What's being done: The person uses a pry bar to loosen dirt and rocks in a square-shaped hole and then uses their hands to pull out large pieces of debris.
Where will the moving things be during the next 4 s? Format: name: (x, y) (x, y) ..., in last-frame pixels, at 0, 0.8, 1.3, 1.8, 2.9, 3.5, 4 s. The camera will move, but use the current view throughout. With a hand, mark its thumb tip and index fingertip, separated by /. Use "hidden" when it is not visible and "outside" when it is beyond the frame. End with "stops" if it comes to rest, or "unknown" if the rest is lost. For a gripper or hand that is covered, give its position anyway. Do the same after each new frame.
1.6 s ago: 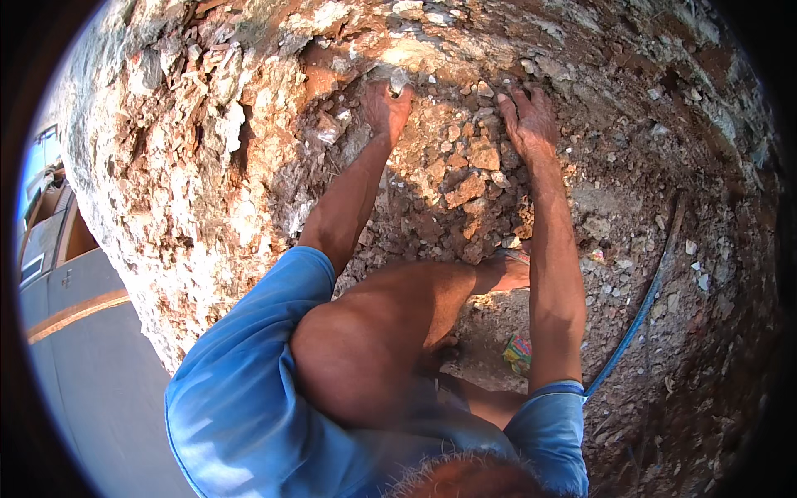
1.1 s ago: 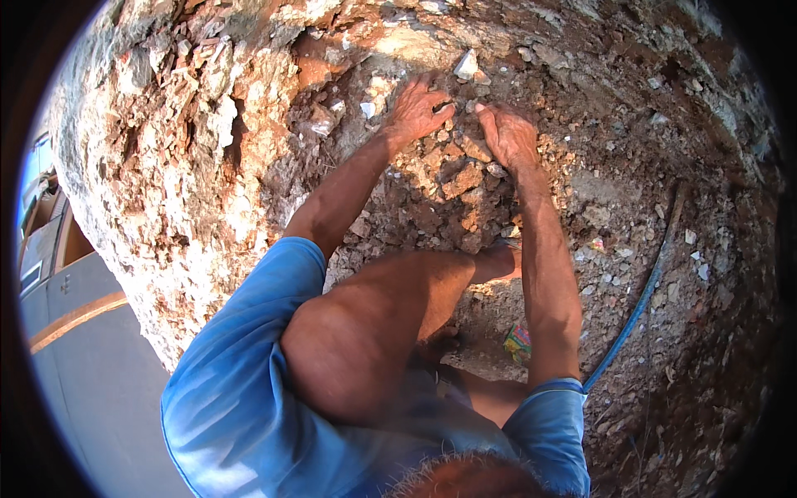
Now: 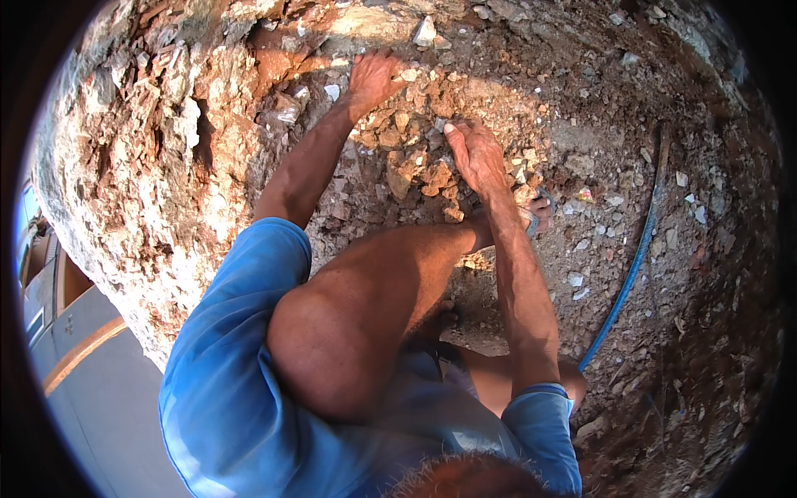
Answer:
left hand: (405, 83)/(398, 56) (428, 150)/(436, 127) (466, 137)/(480, 112) (475, 126)/(489, 99) (478, 152)/(484, 123) (423, 160)/(418, 138) unknown
right hand: (446, 133)/(450, 128) (470, 152)/(480, 143) (527, 169)/(535, 163) (535, 313)/(542, 318) unknown

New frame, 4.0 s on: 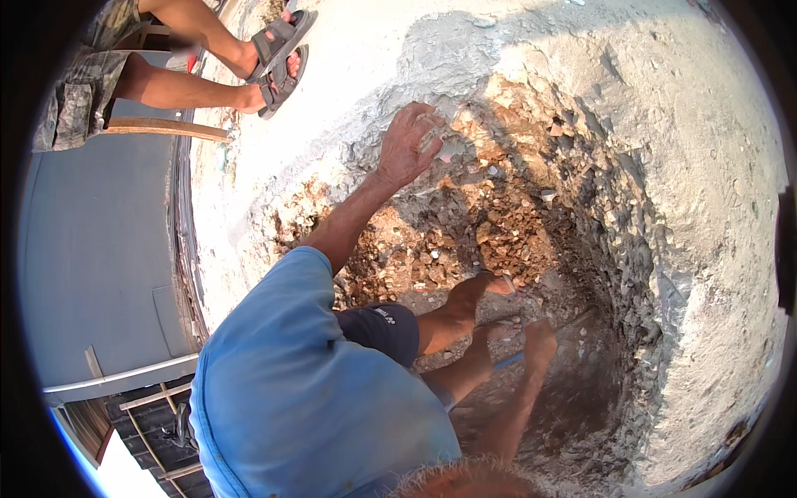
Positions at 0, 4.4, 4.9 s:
right hand: (531, 326)/(537, 330) (463, 263)/(472, 251) (509, 210)/(530, 201)

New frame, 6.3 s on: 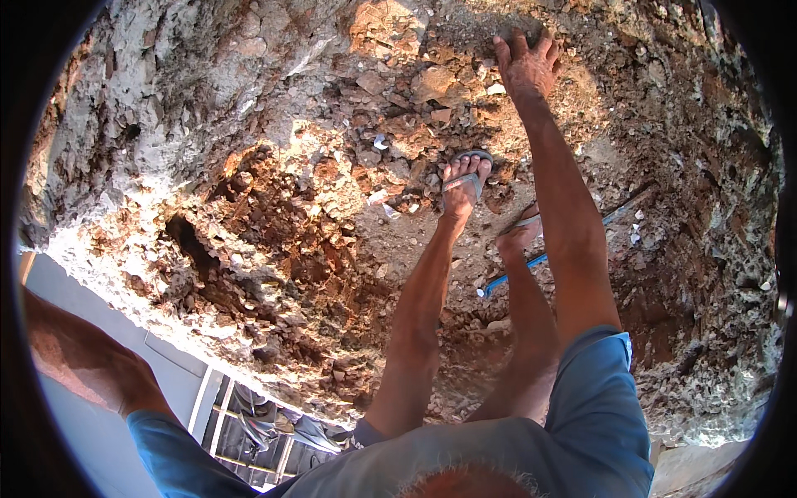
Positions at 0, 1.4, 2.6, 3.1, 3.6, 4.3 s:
bunch of large brown rocks: (435, 83) (423, 111) (470, 187) (472, 216) (485, 231) (461, 284)
left hand: (484, 171)/(483, 156) (408, 114)/(390, 124) (464, 191)/(446, 180) (467, 203)/(443, 184) (481, 226)/(478, 220) (459, 273)/(451, 248)
right hand: (492, 45)/(512, 29) (406, 118)/(424, 88) (472, 197)/(479, 175) (477, 225)/(490, 202) (468, 250)/(499, 212) (480, 319)/(497, 270)

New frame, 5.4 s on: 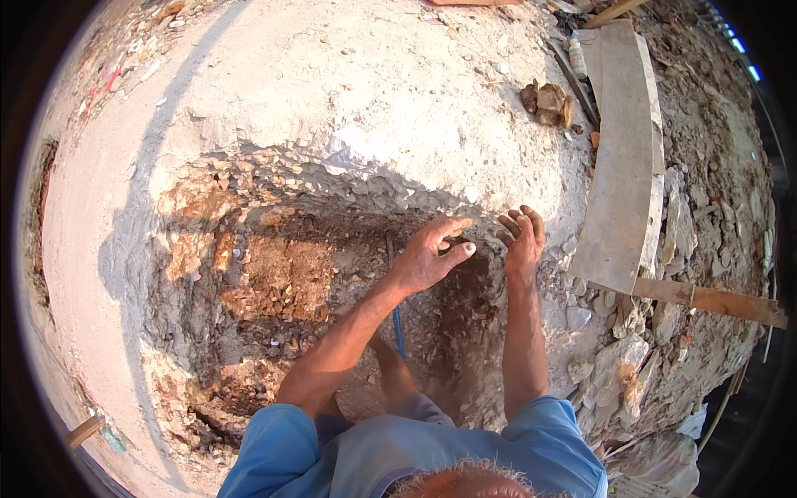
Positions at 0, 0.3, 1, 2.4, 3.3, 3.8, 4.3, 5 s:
handful of brown rubble chunks: hidden hidden hidden hidden (292, 314) (331, 298) (342, 333) (324, 354)
left hand: (466, 248)/(460, 220) (318, 350)/(315, 343) (310, 374)/(309, 374) (311, 378)/(314, 385) (312, 364)/(317, 376) (329, 353)/(334, 350) (342, 340)/(332, 356) (313, 354)/(329, 350)
right hand: (523, 215)/(523, 207) (395, 289)/(384, 293) (308, 352)/(305, 338) (274, 365)/(263, 365) (294, 331)/(291, 311) (324, 308)/(328, 296) (333, 329)/(326, 317) (317, 355)/(311, 341)

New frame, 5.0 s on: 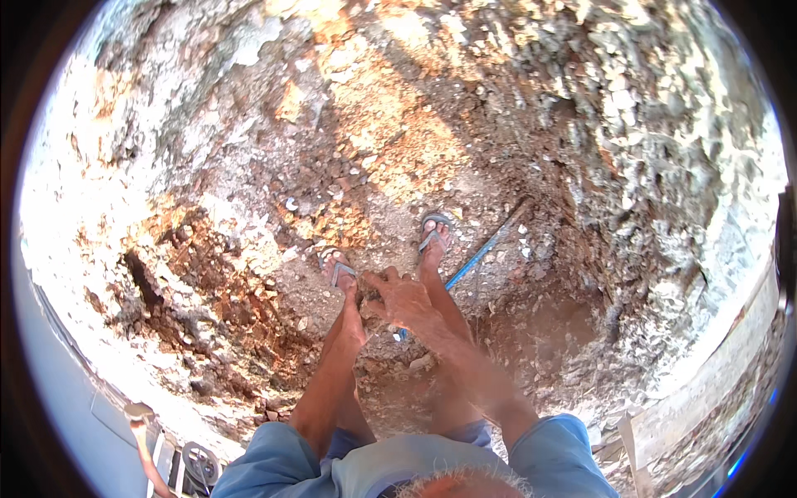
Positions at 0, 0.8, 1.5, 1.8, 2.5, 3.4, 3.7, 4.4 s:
blue metal pry bar: (479, 255) (479, 255) (479, 255) (479, 255) (479, 255) (467, 274) (506, 377) (472, 399)
left hand: (352, 281)/(372, 281) (723, 419)/(739, 376) (341, 173)/(319, 155) (341, 140)/(323, 107) (380, 177)/(374, 148) (340, 171)/(338, 149) (397, 192)/(393, 170) (461, 233)/(459, 215)
right hand: (370, 306)/(370, 274) (715, 420)/(719, 420) (491, 355)/(496, 344) (436, 328)/(441, 321) (438, 283)/(442, 284) (433, 279)/(427, 283) (475, 352)/(463, 354) (483, 371)/(479, 357)

